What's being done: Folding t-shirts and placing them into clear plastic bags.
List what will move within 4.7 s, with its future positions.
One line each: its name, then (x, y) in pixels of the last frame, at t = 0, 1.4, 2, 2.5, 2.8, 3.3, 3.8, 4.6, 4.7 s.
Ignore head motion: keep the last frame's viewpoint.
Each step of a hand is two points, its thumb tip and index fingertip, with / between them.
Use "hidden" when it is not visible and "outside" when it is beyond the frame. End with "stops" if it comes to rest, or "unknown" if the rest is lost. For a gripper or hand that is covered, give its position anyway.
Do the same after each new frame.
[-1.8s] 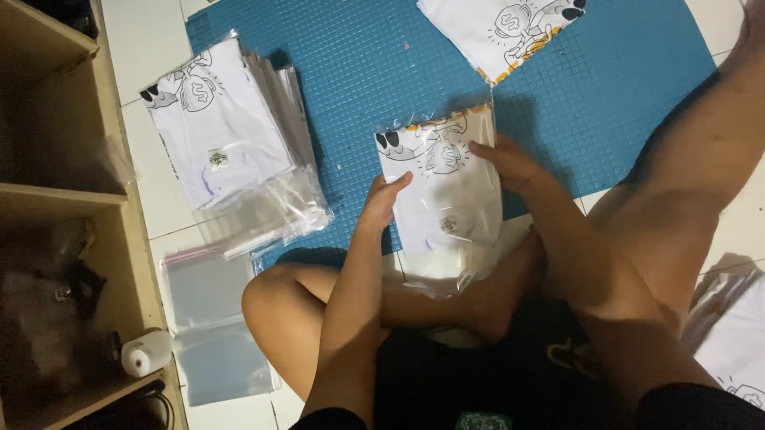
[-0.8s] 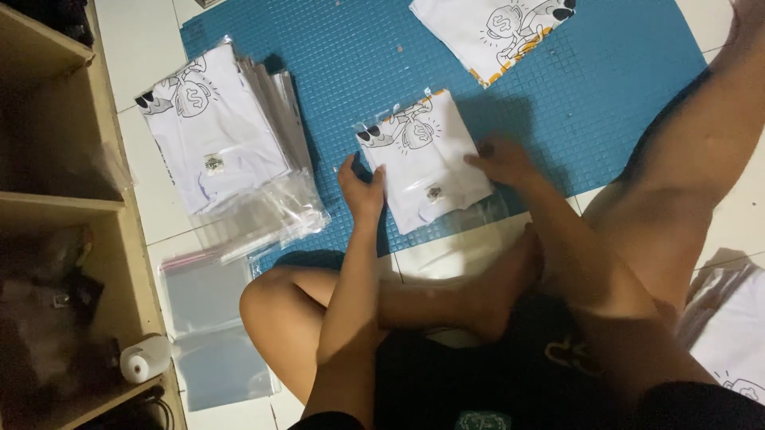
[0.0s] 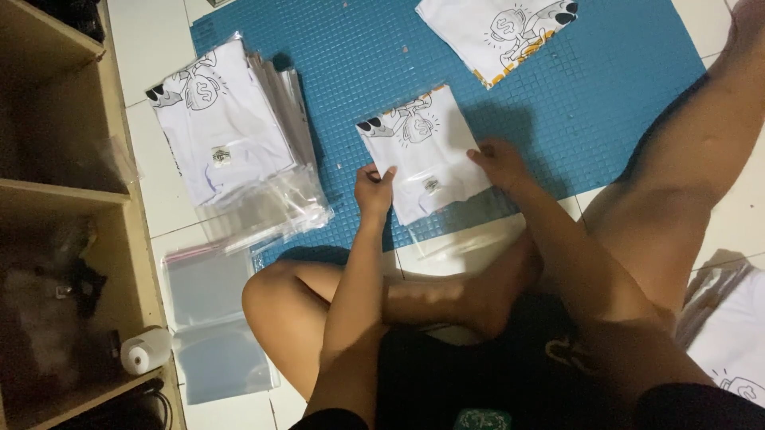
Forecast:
folded white printed t-shirt in clear plastic bag: (424, 156) (414, 144) (406, 137) (406, 131) (407, 132) (410, 141) stops
left hand: (394, 169)/(379, 169) (449, 203)/(461, 180) (386, 173)/(368, 159) (379, 166)/(362, 155) stops
right hand: (467, 152)/(478, 148) (475, 190)/(470, 181) (418, 168)/(426, 172) (411, 170)/(422, 124) (405, 157)/(407, 133) (400, 187)/(395, 157) (395, 157)/(387, 128) (383, 149)/(377, 112) (384, 147)/(378, 110)

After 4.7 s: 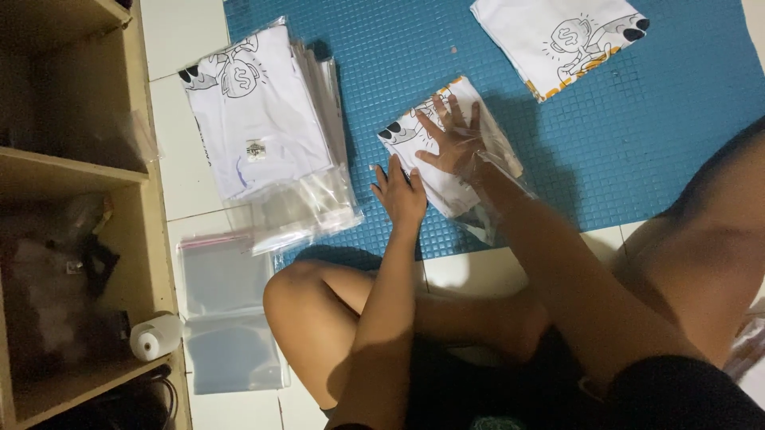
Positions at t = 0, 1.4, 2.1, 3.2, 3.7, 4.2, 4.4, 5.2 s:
folded white printed t-shirt in clear plastic bag: (451, 147) (457, 150) (462, 152) (462, 143) (464, 149) (485, 126) (485, 113) (456, 141)
left hand: (413, 170)/(396, 156) (434, 201)/(416, 201) (441, 208)/(432, 219) (429, 199)/(434, 204) (444, 215)/(429, 215) (428, 144)/(398, 115) (410, 67)/(385, 42) (434, 205)/(403, 182)
right hand: (418, 152)/(418, 112) (509, 194)/(517, 206) (516, 186)/(515, 191) (515, 187)/(510, 191) (516, 190)/(520, 199) (566, 110)/(582, 68) (601, 21)/outside (516, 183)/(523, 169)

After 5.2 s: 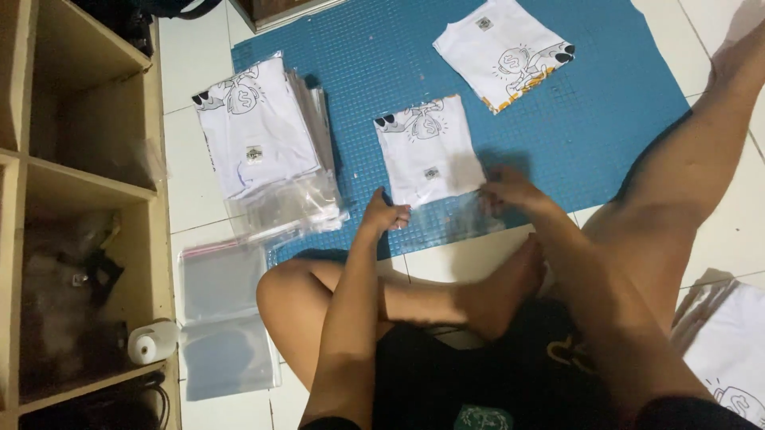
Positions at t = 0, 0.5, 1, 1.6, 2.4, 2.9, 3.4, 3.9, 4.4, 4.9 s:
left hand: (412, 208)/(386, 192) (413, 208)/(406, 215) (406, 199)/(403, 216) (428, 169)/(413, 150) (428, 154)/(409, 135) (468, 226)/(458, 181) (443, 223)/(445, 210) (447, 213)/(453, 195) stops
right hand: (482, 186)/(489, 176) (483, 195)/(484, 201) (484, 187)/(492, 199) (447, 170)/(449, 141) (438, 152)/(439, 126) (478, 188)/(495, 196) (501, 173)/(510, 172) (469, 218)/(469, 210) (464, 210)/(468, 202) (482, 205)/(487, 212)

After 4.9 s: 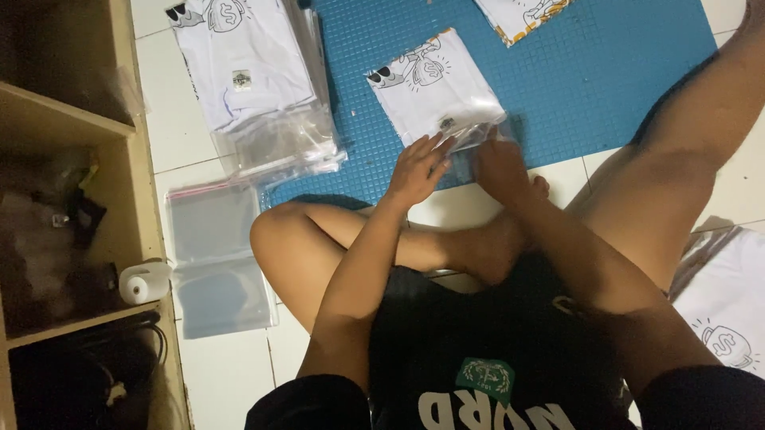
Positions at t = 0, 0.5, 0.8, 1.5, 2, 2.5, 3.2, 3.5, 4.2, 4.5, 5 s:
folded white printed t-shirt in clear plastic bag: (435, 94) (435, 92) (434, 90) (436, 91) (437, 90) (432, 86) (431, 91) (435, 95) (437, 96) (446, 113) (447, 110)
left hand: (449, 162)/(450, 144) (457, 171)/(459, 153) (463, 162)/(469, 144) (398, 127)/(385, 120) unknown
right hand: (480, 154)/(486, 160) (450, 167)/(441, 145) (423, 139)/(414, 122) (401, 117)/(386, 98) (402, 115)/(382, 95) (394, 102)/(377, 84) (384, 98)/(370, 73) (393, 108)/(417, 64) (414, 96)/(440, 57) (424, 129)/(447, 93) (434, 157)/(478, 124)

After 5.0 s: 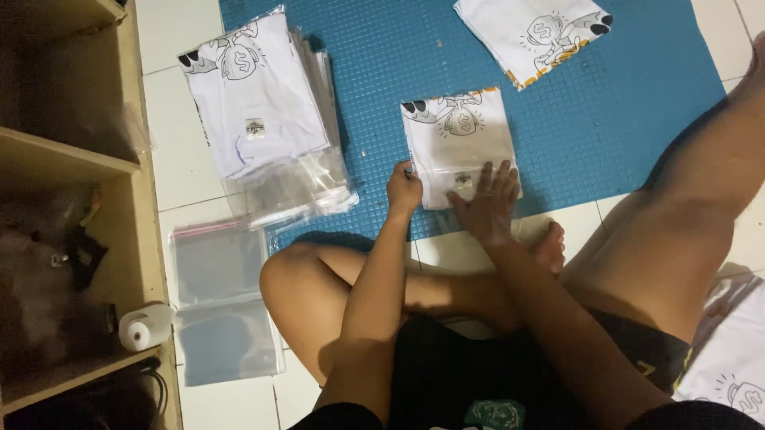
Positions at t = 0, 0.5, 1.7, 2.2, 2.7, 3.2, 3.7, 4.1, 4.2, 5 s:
folded white printed t-shirt in clear plastic bag: (460, 149) (457, 144) (439, 152) (442, 161) (450, 163) (448, 165) (444, 161) (437, 156) (406, 136) (252, 101)
left hand: (410, 174)/(412, 164) (413, 170)/(413, 168) (419, 163)/(406, 163) (422, 167)/(411, 168) (430, 164)/(417, 170) (425, 170)/(413, 172) (418, 177)/(409, 178) (417, 171)/(397, 149) (397, 152)/(380, 122) (210, 128)/(178, 111)
right hand: (447, 195)/(490, 164) (455, 188)/(477, 149) (532, 238)/(507, 245) (478, 166)/(474, 166) (479, 169)/(477, 164) (489, 164)/(491, 166) (492, 173)/(495, 173) (499, 168)/(499, 170) (500, 170)/(499, 172) (513, 173)/(506, 175)

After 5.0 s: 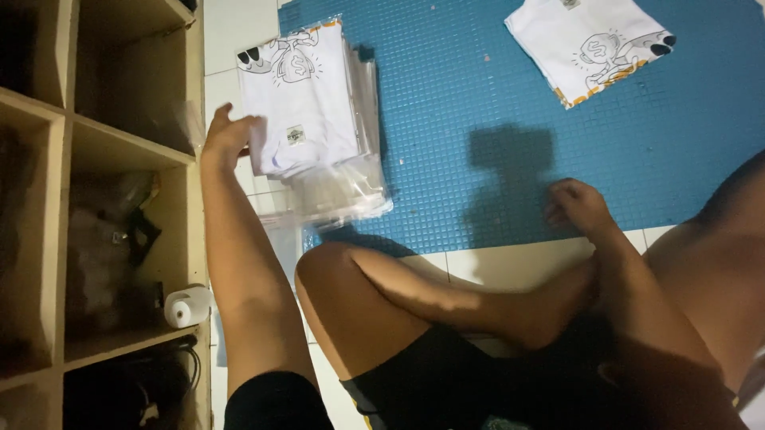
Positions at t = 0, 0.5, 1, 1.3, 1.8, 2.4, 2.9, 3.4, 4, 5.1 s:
folded white printed t-shirt: (587, 43) (587, 43) (587, 43) (587, 43) (589, 28) (587, 108) (629, 133) (602, 109) (615, 98) (517, 203)
left hand: (257, 126)/(229, 108) (329, 86)/(306, 60) (339, 78)/(307, 54) (453, 201)/(444, 185) (457, 214)/(448, 196) (455, 212)/(447, 196) (451, 214)/(442, 200) (450, 216)/(442, 202) (452, 211)/(443, 198) (455, 232)/(444, 227)
right hand: (556, 192)/(549, 193) (550, 192)/(546, 191) (575, 114)/(570, 119) (583, 77)/(578, 87) (592, 71)/(590, 82) (590, 150)/(592, 160) (625, 173)/(620, 179) (590, 140)/(587, 154) (625, 93)/(620, 102) (547, 178)/(561, 153)

